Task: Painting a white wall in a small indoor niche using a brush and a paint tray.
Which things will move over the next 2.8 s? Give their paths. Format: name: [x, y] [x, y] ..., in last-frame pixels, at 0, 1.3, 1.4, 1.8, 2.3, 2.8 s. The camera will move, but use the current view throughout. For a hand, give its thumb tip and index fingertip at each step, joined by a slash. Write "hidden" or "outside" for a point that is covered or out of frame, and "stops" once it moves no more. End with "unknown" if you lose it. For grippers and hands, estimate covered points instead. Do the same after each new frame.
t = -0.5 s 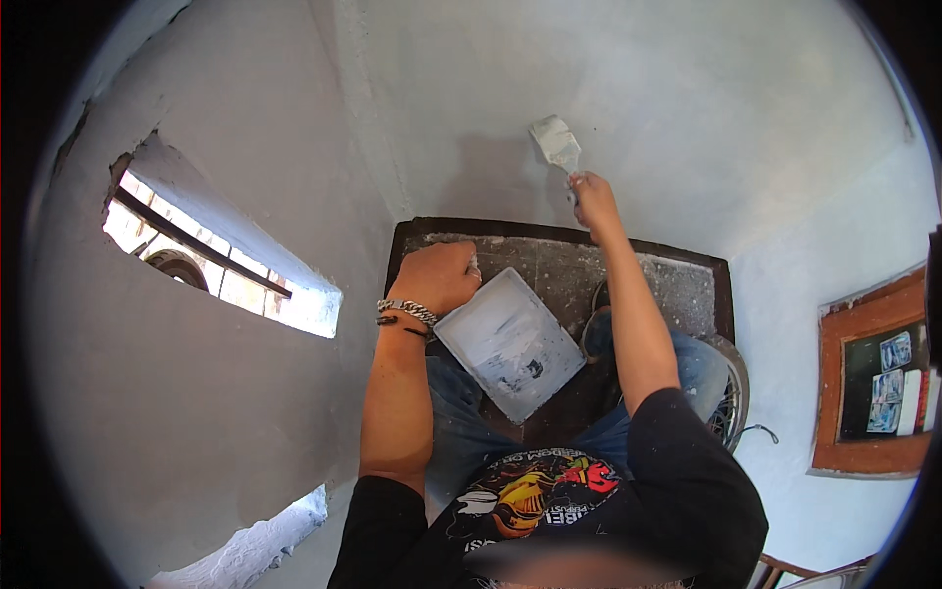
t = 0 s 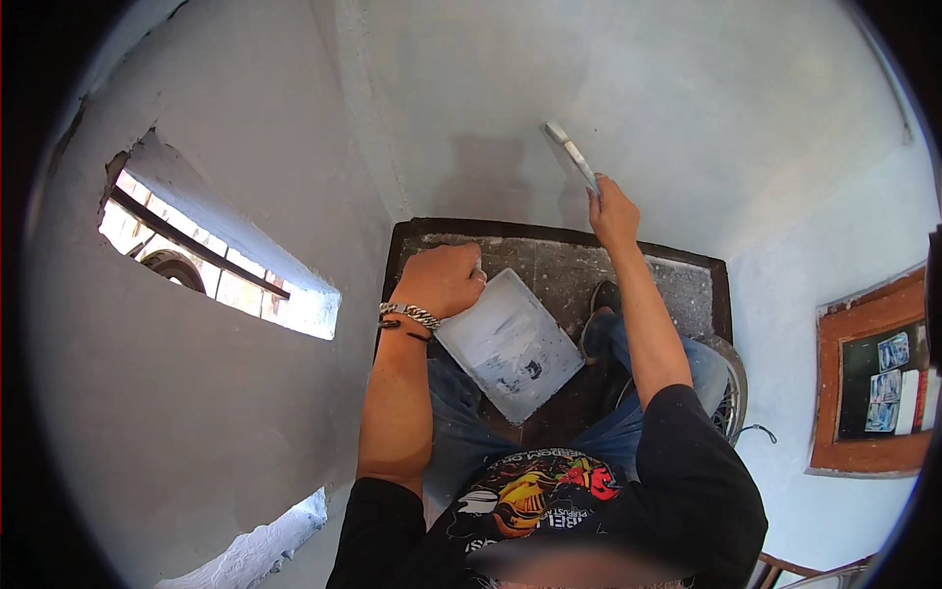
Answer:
paint-covered paintbrush: [571, 152] [642, 210] [654, 213] [628, 220] [663, 207] [704, 327]
left hand: [476, 272]/[465, 267] [605, 291]/[594, 279] [564, 315]/[552, 297] [434, 540]/[422, 537] [406, 494]/[402, 492] [672, 403]/[670, 393]
right hand: [591, 187]/[597, 185] [623, 241]/[611, 237] [642, 244]/[626, 238] [629, 238]/[620, 246] [656, 248]/[633, 228] [687, 376]/[674, 376]

